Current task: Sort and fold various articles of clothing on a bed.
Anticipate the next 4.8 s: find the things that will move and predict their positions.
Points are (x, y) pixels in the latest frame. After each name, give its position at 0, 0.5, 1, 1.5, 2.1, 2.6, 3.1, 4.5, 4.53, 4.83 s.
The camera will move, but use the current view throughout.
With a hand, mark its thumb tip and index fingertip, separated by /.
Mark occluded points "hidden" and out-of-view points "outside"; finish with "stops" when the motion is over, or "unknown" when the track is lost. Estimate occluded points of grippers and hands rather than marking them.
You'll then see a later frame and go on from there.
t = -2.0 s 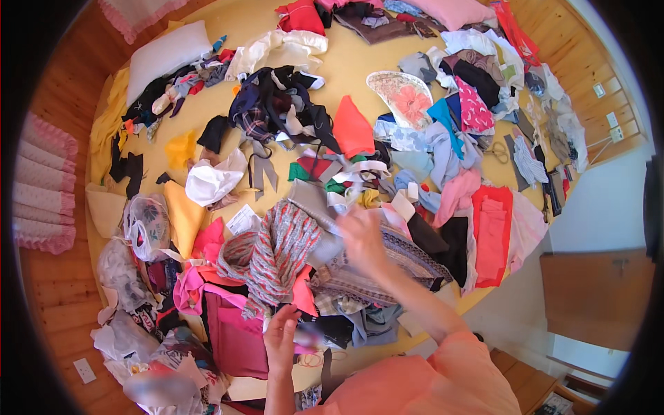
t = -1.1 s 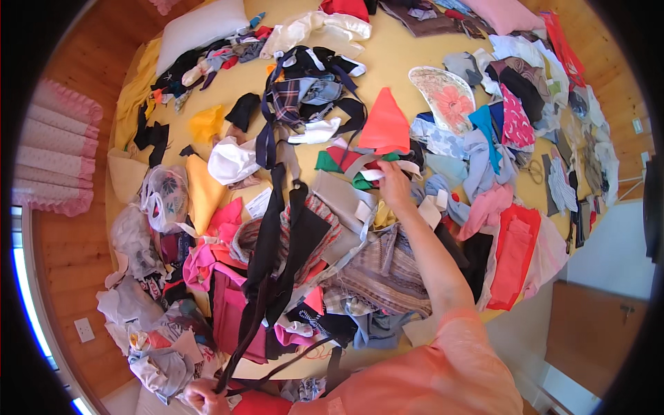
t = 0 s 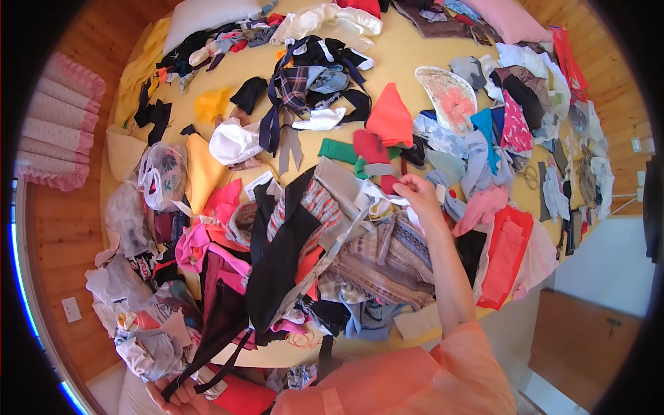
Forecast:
dark purple fabric with long strap: (221, 322) (221, 325) (236, 336) (307, 321) stops
dark red insole-shaped fabric: (373, 156) (427, 285) (470, 361) (516, 385) (539, 356) (563, 295) (570, 284) (575, 216) (572, 216) (562, 205)
white fabric strip: (379, 197) (389, 267) (395, 271) stops
left hand: (162, 403)/(162, 399) (171, 413)/(170, 406) (208, 382)/(206, 371) (402, 373)/(404, 357) (525, 325)/(532, 317) (546, 275)/(544, 262) (555, 293)/(549, 273) (567, 233)/(565, 228) (565, 234)/(562, 229) (553, 236)/(552, 234)
right hand: (400, 186)/(400, 188) (436, 276)/(440, 275) (502, 326)/(508, 323) (508, 358)/(512, 351) (519, 350)/(522, 348) (540, 309)/(541, 307) (543, 245)/(545, 237) (564, 194)/(559, 188) (562, 192)/(557, 186) (553, 180)/(551, 175)

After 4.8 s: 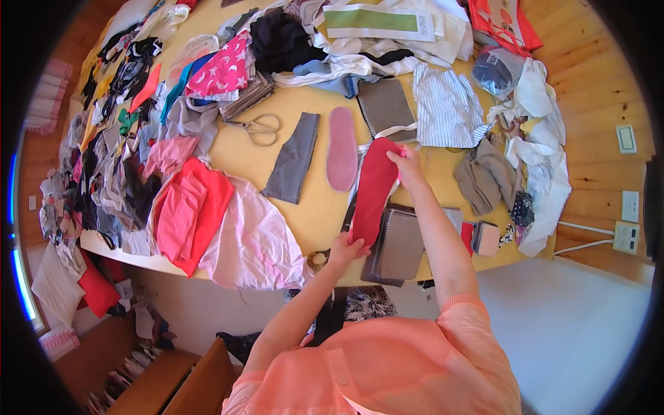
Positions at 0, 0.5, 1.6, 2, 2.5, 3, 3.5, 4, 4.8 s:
white fabric strip: (109, 191) (109, 191) (109, 191) (109, 191) (109, 191) (114, 183) (71, 217) (74, 224) (58, 219)
black-handled scissors: (320, 259) (320, 259) (322, 252) (308, 238) (308, 238) (308, 238) (308, 238) (308, 238) hidden
left hand: (363, 242)/(365, 239) (351, 260)/(350, 247) (357, 265)/(359, 253) (239, 312)/(239, 303) (112, 394)/(102, 377) unknown
right hand: (386, 153)/(389, 146) (348, 170)/(341, 157) (318, 222)/(309, 207) (242, 249)/(234, 236) (163, 247)/(155, 239) (139, 195)/(134, 186) (89, 248)/(88, 242) (94, 199)/(97, 195) (62, 235)/(59, 232)

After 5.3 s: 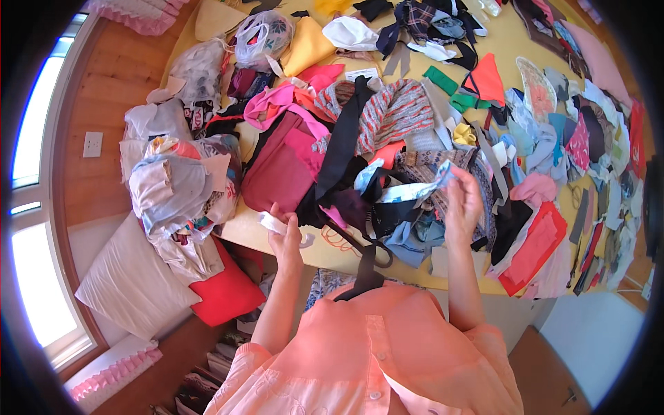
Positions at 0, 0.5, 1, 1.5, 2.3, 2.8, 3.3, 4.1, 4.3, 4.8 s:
dark purple fabric with long strap: (348, 207) (348, 207) (348, 207) (154, 219) (177, 183) (164, 184) (179, 177) (148, 193) (154, 189) (160, 181)
white fabric strip: (278, 225) (265, 240) (109, 208) (140, 181) hidden hidden hidden hidden hidden hidden
light blue patterned strip: (410, 189) (390, 180) stops
left hand: (296, 218)/(279, 206) (282, 237)/(279, 232) (114, 209)/(128, 210) (163, 193)/(156, 190) (156, 205)/(142, 191) (127, 206)/(118, 193) (154, 186)/(152, 173) (123, 256)/(109, 218) (133, 226)/(122, 202) (175, 185)/(169, 169)
right hand: (448, 182)/(449, 171) (355, 208)/(356, 172) (408, 194)/(413, 186) (184, 202)/(191, 185) (246, 225)/(243, 200) (285, 232)/(285, 219) (308, 231)/(311, 219) (171, 242)/(160, 234) (161, 210)/(152, 194) (379, 174)/(417, 161)

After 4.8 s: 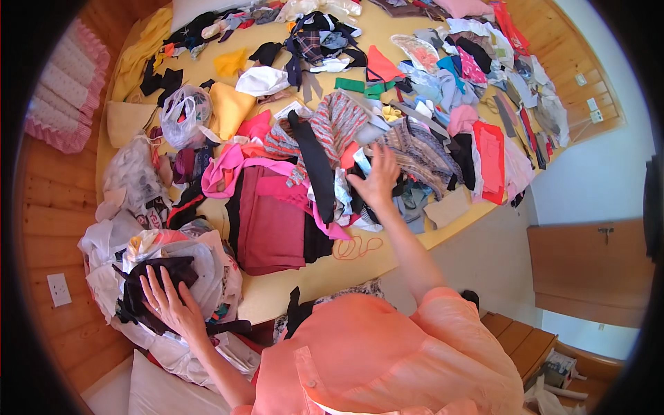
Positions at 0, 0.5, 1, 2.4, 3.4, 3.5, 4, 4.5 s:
long black fabric strip: (314, 166) (314, 166) (314, 154) (318, 257) (282, 249) (269, 266) (133, 402) (92, 355)
light blue patterned strip: (362, 161) (343, 188) (271, 242) (299, 260) (280, 296) (264, 310) outside (92, 387)
black cloth with striped bow: (379, 204) (379, 204) (379, 204) hidden (385, 179) (383, 192) (252, 230) (250, 215)
wide coral fabric piece: (349, 155) (349, 155) (349, 155) (346, 167) (353, 129) stops
left hand: (176, 284)/(161, 269) (297, 263)/(261, 226) (292, 244)/(282, 232) (314, 274)/(300, 246) (304, 305)/(290, 295) (297, 321)/(279, 306) (183, 396)/(159, 393) (94, 361)/(91, 365)
right hand: (351, 178)/(375, 148) (351, 198)/(350, 194) (319, 176)/(329, 169) (342, 174)/(351, 175) (381, 200)/(382, 174) (379, 199)/(373, 176) (248, 223)/(254, 195) (260, 230)/(270, 204)

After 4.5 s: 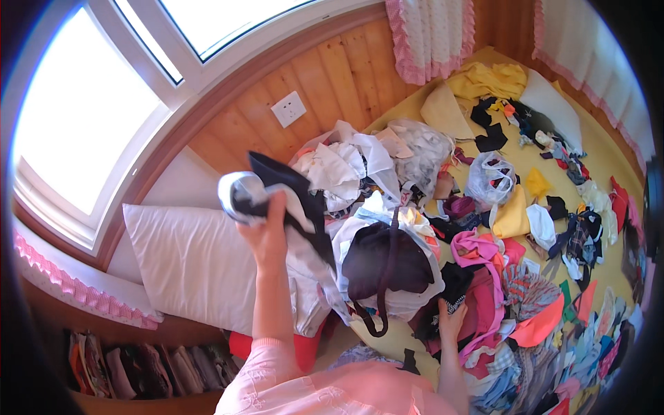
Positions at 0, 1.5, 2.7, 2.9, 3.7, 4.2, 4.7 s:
black cloth with striped bow: (452, 288) (463, 296) stops
wide coral fabric piece: (539, 324) (539, 324) (540, 319) (532, 331) (502, 401) outside (525, 394)
brown patterned knit fabric: hidden (538, 383) (554, 384) stops
beige checked fabric scrap: hidden (505, 363) (438, 345) (438, 335) (436, 335) (443, 330) (442, 337)
left hand: (277, 196)/(265, 189) (352, 159)/(358, 147) (464, 333)/(467, 332) (461, 321)/(466, 321) (455, 317)/(455, 322) (457, 313)/(458, 317) (462, 322)/(461, 326)
right hand: (442, 302)/(462, 297) (542, 392)/(541, 392) (523, 325)/(523, 326) (516, 346)/(517, 341) outside/(493, 414) outside (510, 384)/(523, 380)

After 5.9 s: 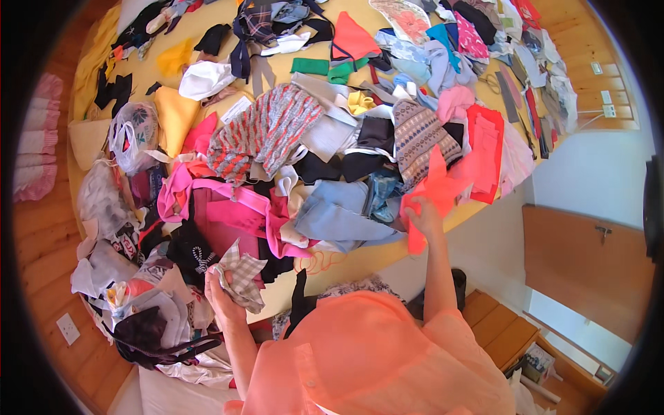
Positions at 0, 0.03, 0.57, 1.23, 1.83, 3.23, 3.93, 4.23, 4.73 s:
wide coral fabric piece: (441, 190) (441, 189) (437, 205) stops
narrow coral fabric piece: (427, 197) (427, 196) (436, 172) stops
beige checked fabric scrap: (240, 277) (240, 277) (244, 264) (248, 282) (251, 281) (249, 268) (250, 276) stops
black oblong fabric piece: (363, 166) (363, 166) (371, 164) (373, 206) (382, 202) (418, 183) stops
black irregular fabric piece: (316, 168) (316, 168) (316, 168) (316, 168) (316, 168) (323, 181) (366, 206) (360, 210) (357, 216)
left hand: (215, 269)/(223, 269) (214, 270)/(222, 270) (219, 266)/(225, 271) (236, 282)/(231, 282) (241, 284)/(235, 279) (240, 274)/(235, 268) (240, 281)/(236, 275) (242, 281)/(237, 275) (244, 286)/(239, 281)
right hand: (411, 209)/(412, 198) (408, 207)/(411, 195) (380, 182)/(386, 171) (401, 201)/(406, 190) (420, 188)/(416, 181) (343, 187)/(346, 175) (412, 213)/(401, 206) (418, 221)/(409, 217) (409, 236)/(402, 236)

